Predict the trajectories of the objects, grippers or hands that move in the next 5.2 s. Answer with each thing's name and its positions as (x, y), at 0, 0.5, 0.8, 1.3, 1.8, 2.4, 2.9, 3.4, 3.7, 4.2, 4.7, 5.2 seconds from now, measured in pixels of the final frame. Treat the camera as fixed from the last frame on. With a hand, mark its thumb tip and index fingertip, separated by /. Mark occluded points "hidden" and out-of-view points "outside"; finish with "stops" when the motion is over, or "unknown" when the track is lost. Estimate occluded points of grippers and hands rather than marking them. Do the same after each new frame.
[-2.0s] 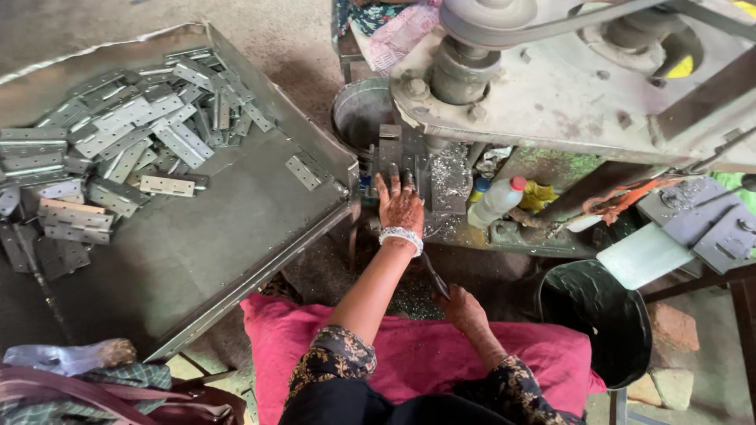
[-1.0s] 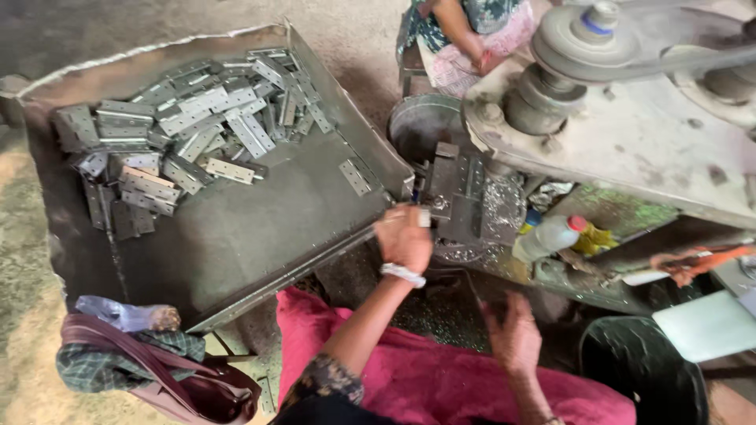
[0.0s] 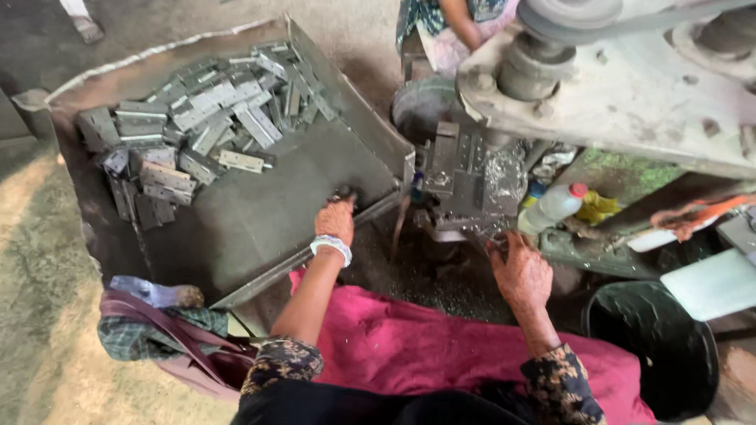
metal machine lever: (478, 244) (492, 245) (481, 279) (481, 277) (486, 264) (489, 260) (483, 258) (481, 282) (480, 279) (480, 277) (486, 267) (485, 273)
steel hinge: (344, 196) (459, 187) (460, 178) (456, 170) (457, 155) (462, 206) (457, 203) (457, 184) (461, 173) (458, 161) (462, 152) (442, 181)
left hand: (351, 197)/(349, 194) (473, 216)/(467, 207) (476, 205)/(465, 194) (467, 195)/(469, 176) (470, 184)/(468, 173) (466, 207)/(464, 197) (477, 223)/(460, 218) (475, 206)/(471, 190) (478, 198)/(473, 185) (474, 188)/(471, 167) (476, 180)/(470, 168) (465, 192)/(466, 173)
right hand: (491, 243)/(506, 233) (490, 252)/(511, 241) (479, 291)/(495, 292) (482, 295)/(499, 298) (484, 297)/(504, 298) (498, 253)/(516, 238) (486, 267)/(511, 248) (482, 294)/(503, 297) (487, 292)/(505, 292) (486, 291)/(506, 290) (487, 285)/(508, 279) (498, 305)/(516, 285)

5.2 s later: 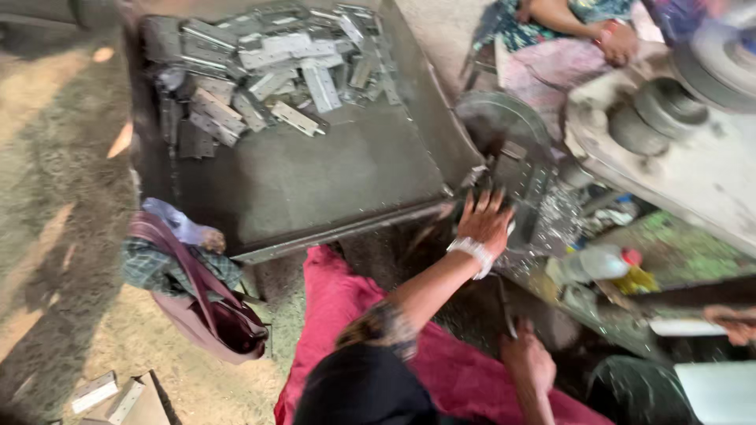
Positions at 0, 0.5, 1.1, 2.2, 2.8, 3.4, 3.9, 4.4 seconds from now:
metal machine lever: (504, 305) (514, 283) stops
shiny steel hinge: (298, 119) (293, 108) (333, 212) (333, 212) (333, 212) (333, 212) (333, 212) hidden
copper-tinted steel hinge: (219, 111) (219, 111) (213, 104) (275, 139) hidden hidden hidden hidden
steel hinge: hidden hidden hidden hidden hidden hidden (329, 129) (368, 124)
left hand: (510, 219)/(516, 200) (307, 116)/(307, 108) (246, 116)/(207, 99) (282, 169)/(281, 174) (315, 118)/(311, 113) (245, 160)/(228, 132) (329, 134)/(295, 117) (360, 161)/(366, 140)
right hand: (499, 337)/(522, 323) (545, 322)/(555, 317) (551, 327)/(558, 329) (521, 327)/(534, 314) (523, 331)/(531, 317) (520, 318)/(540, 298) (540, 293)/(561, 296) (524, 304)/(545, 297)

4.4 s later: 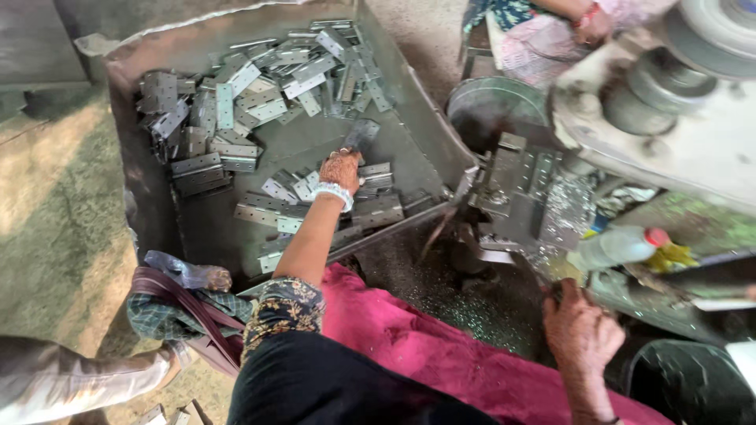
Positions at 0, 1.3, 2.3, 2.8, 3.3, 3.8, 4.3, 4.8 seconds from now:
metal machine lever: (534, 274) (529, 298) (523, 305) (521, 311) (527, 298) (524, 298) (522, 306) (535, 287)
steel hinge: hidden (297, 169) (505, 202) (506, 200) (511, 182) (518, 175) (523, 170) (498, 230)
left hand: (359, 173)/(362, 151) (312, 169)/(306, 169) (510, 225)/(500, 216) (512, 231)/(508, 228) (517, 216)/(514, 207) (525, 208)/(521, 196) (525, 203)/(522, 191) (503, 240)/(511, 229)
right hand: (547, 298)/(569, 288) (514, 316)/(532, 308) (514, 319)/(534, 321) (512, 317)/(526, 324) (514, 318)/(536, 325) (513, 323)/(531, 332) (517, 322)/(533, 321) (530, 304)/(545, 287)

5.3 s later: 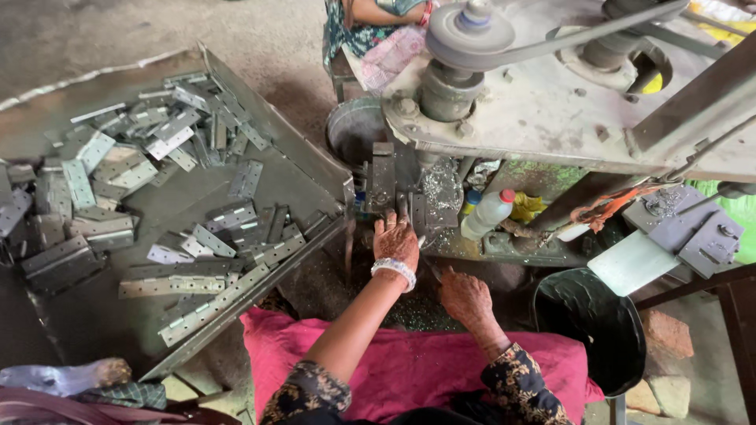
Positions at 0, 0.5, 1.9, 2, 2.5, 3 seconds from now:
metal machine lever: (430, 268) (431, 287) (431, 290) (430, 283) (455, 264) (455, 264)
plastic bottle with red cap: (487, 214) (487, 214) (487, 214) (487, 214) (489, 215) (479, 194)
steel hinge: (402, 210) (398, 199) (395, 174) (385, 186) (214, 363) (219, 357)
left hand: (415, 236)/(407, 223) (415, 224)/(405, 214) (410, 195)/(402, 179) (405, 205)/(402, 181) (227, 367)/(223, 344) (234, 371)/(213, 348)
right hand: (441, 284)/(450, 271) (438, 307)/(451, 304) (433, 308)/(449, 304) (438, 299)/(442, 306) (462, 228)/(488, 228) (463, 208)/(476, 204)

